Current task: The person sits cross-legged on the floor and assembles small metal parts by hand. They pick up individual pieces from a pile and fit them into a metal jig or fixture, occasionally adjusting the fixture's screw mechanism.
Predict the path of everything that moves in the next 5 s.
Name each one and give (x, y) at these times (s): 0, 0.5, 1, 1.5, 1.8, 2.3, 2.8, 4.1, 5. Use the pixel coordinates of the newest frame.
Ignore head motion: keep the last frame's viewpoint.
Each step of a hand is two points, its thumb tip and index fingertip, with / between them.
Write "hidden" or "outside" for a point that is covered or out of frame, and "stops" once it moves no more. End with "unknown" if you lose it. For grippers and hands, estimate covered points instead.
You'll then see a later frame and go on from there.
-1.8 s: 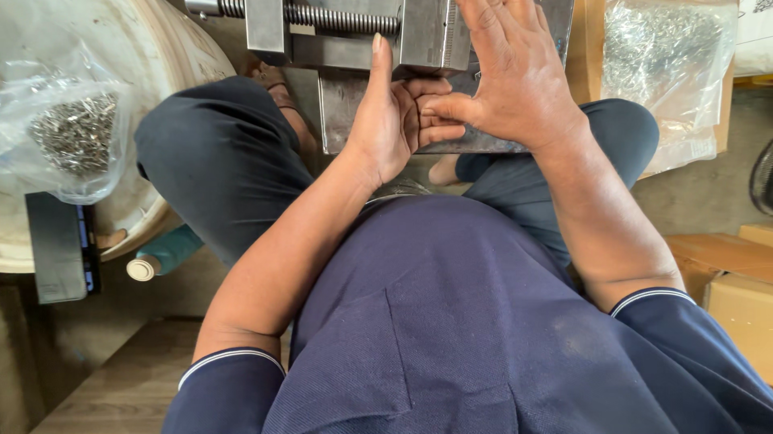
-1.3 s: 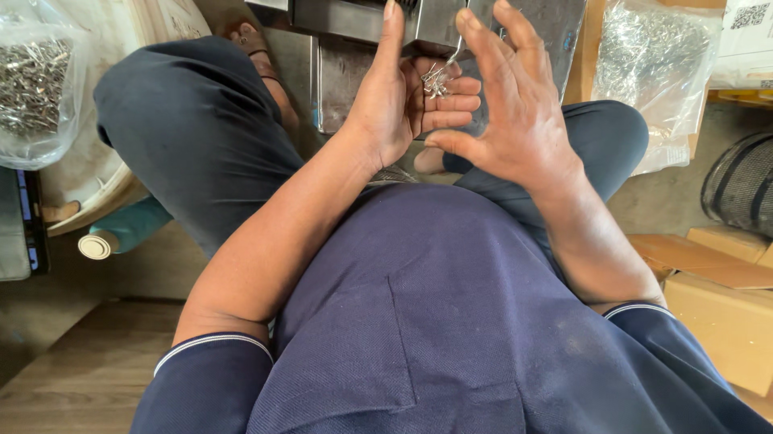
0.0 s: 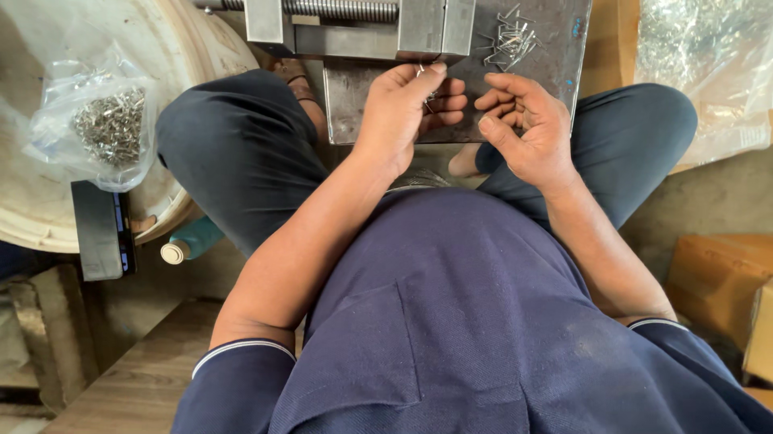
bunch of small bent metal pins: (425, 87) (370, 76) hidden hidden hidden hidden hidden hidden hidden
vise screw with handle: (228, 3) (228, 3) (228, 3) (228, 3) (228, 3) (228, 3) (252, 1) outside outside
left hand: (438, 68)/(447, 79) (361, 74)/(379, 78) (115, 122)/(121, 124) (111, 91)/(115, 97) (65, 105)/(62, 101) (136, 57)/(145, 68) outside (260, 11)/outside (264, 14)/outside
right hand: (485, 123)/(492, 80) (489, 108)/(496, 77) (507, 92)/(517, 62) (499, 94)/(511, 65) (541, 93)/(554, 62) (560, 81)/(559, 73) (524, 91)/(531, 80) (509, 148)/(513, 142) (545, 89)/(550, 82)

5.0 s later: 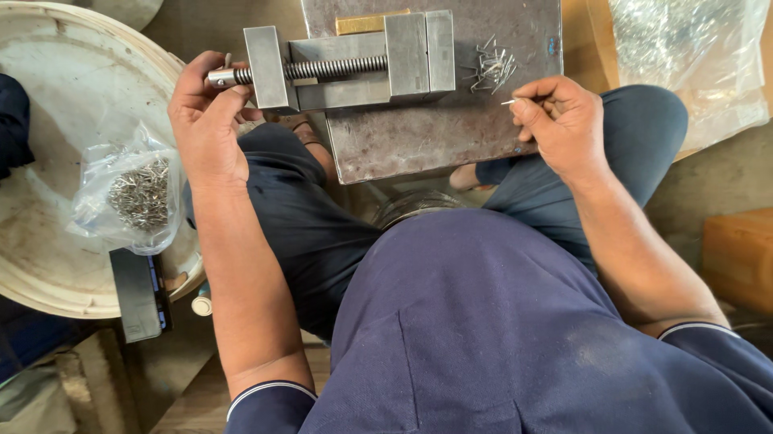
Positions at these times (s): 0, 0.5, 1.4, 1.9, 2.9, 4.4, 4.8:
small bent metal pin: (510, 102) (425, 34) hidden hidden hidden hidden hidden
small bent metal pin: hidden hidden hidden hidden (478, 115) (435, 37) hidden
left hand: (239, 87)/(221, 50) (219, 92)/(163, 66) (355, 151)/(346, 140) (434, 140)/(427, 132) (438, 137)/(431, 124) (440, 143)/(437, 129) (438, 139)/(432, 124)
right hand: (515, 102)/(519, 94) (435, 33)/(439, 28) (501, 84)/(502, 76) (476, 86)/(478, 65) (483, 121)/(487, 124) (449, 34)/(451, 31) (499, 58)/(504, 58)

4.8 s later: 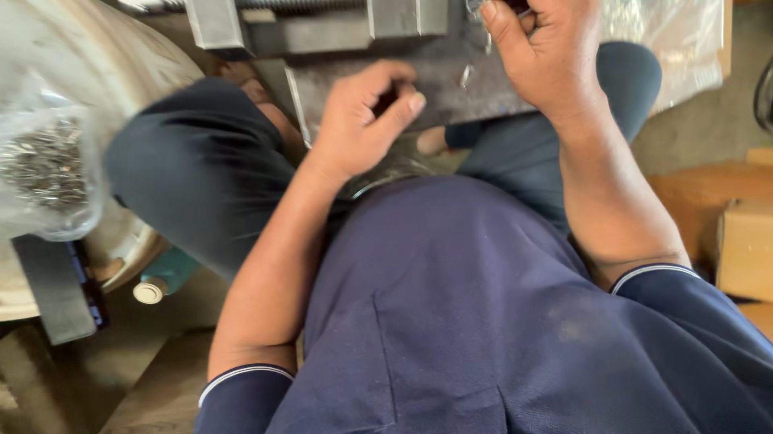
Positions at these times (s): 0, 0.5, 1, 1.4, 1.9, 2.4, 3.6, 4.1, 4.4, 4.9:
small bent metal pin: hidden hidden (463, 85) (459, 85) (423, 99) outside hidden hidden hidden hidden
small bent metal pin: hidden hidden hidden hidden hidden hidden (456, 64) (456, 64) (454, 68) (435, 88)
left hand: (419, 102)/(413, 83) (417, 100)/(411, 84) (419, 100)/(414, 85) (426, 104)/(421, 76) (418, 102)/(416, 115) (425, 109)/(420, 95) (418, 101)/(412, 91) (419, 101)/(412, 94) (419, 101)/(412, 93) (436, 103)/(428, 96)
right hand: (489, 7)/(494, 7) (478, 87)/(478, 86) (469, 92)/(470, 84) (463, 84)/(462, 87) (432, 100)/(433, 94) outside (487, 76)/(486, 70) (460, 73)/(465, 62) (458, 70)/(469, 68) (442, 76)/(451, 72)

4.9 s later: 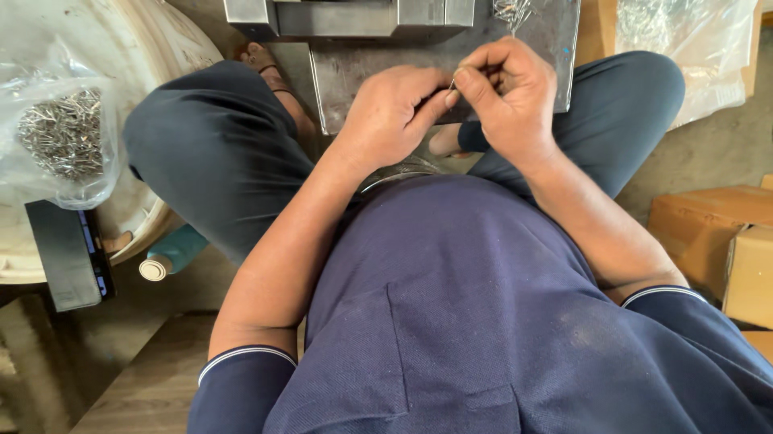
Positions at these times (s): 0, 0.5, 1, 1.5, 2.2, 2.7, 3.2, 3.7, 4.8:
small bent metal pin: (453, 82) (474, 23) outside hidden hidden hidden hidden hidden hidden
small bent metal pin: hidden (486, 73) (486, 73) (486, 73) (463, 81) (458, 86) (461, 87) outside hidden
left hand: (453, 97)/(446, 90) (447, 99)/(444, 78) (449, 101)/(444, 82) (445, 96)/(442, 75) (461, 105)/(452, 83) (456, 110)/(455, 97) (453, 107)/(449, 94) (452, 105)/(449, 81) (442, 99)/(439, 79)
right hand: (461, 71)/(470, 68) (490, 17)/(499, 13) outside (511, 40)/(511, 33) (470, 69)/(480, 70) (464, 84)/(473, 83) (468, 86)/(473, 81) outside (521, 57)/(518, 53)

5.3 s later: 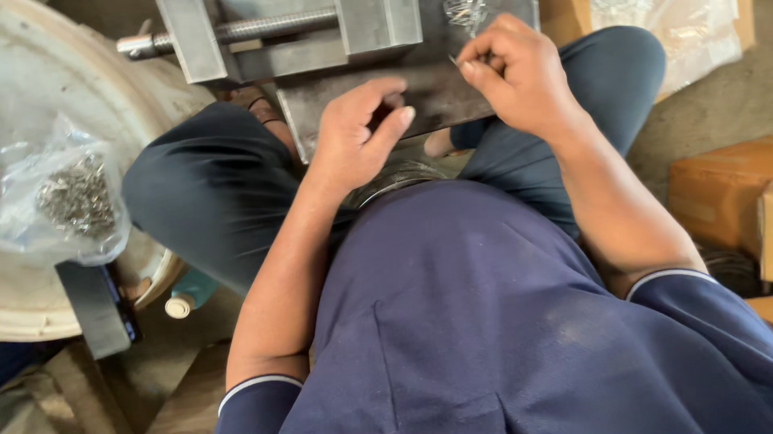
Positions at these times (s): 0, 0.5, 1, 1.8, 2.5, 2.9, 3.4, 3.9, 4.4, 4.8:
small bent metal pin: (455, 61) (406, 101) outside hidden hidden hidden hidden hidden hidden hidden
small bent metal pin: hidden hidden hidden hidden hidden (481, 55) (449, 76) (435, 99) outside outside
left hand: (408, 112)/(403, 88) (401, 106)/(401, 110) (404, 117)/(399, 97) (401, 114)/(397, 95) (416, 97)/(400, 89) (450, 95)/(432, 86) (448, 84)/(442, 75) (427, 102)/(434, 114) (423, 115)/(425, 105) (430, 117)/(434, 102)
right hand: (463, 66)/(466, 57) (412, 100)/(411, 96) outside outside (495, 50)/(492, 41) (484, 52)/(493, 49) (458, 85)/(458, 87) (440, 101)/(447, 94) outside outside

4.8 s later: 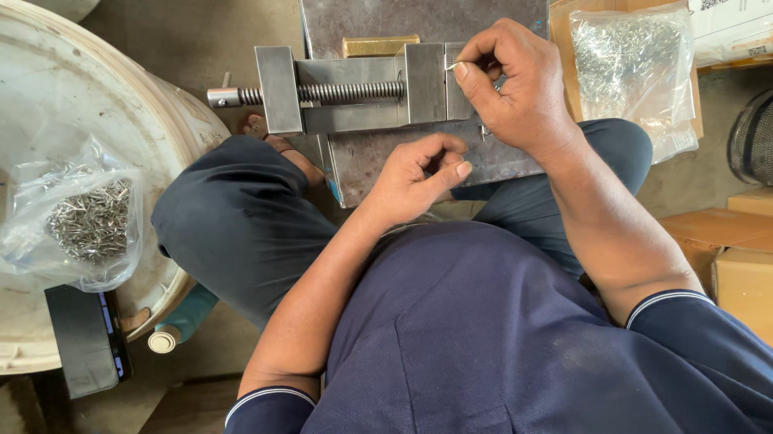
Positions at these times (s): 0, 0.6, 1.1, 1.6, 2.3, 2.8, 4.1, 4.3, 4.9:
small bent metal pin: hidden hidden hidden hidden (481, 124) (482, 130) (472, 155) (471, 144) (453, 59)
small bent metal pin: hidden hidden hidden hidden hidden (484, 132) (468, 156) (468, 151) (467, 149)
left hand: (467, 169)/(467, 157) (469, 174)/(467, 160) (472, 171)/(470, 155) (454, 160)/(455, 147) (457, 156)/(454, 146) (463, 155)/(462, 130) (460, 154)/(456, 168) (461, 152)/(456, 168) (456, 151)/(449, 169)
right hand: (458, 65)/(472, 67) (464, 59)/(474, 59) (466, 65)/(468, 59) (503, 120)/(504, 116) (487, 129)/(493, 125) (503, 124)/(500, 131) (479, 154)/(480, 152) (481, 142)/(482, 140) (469, 61)/(477, 58)

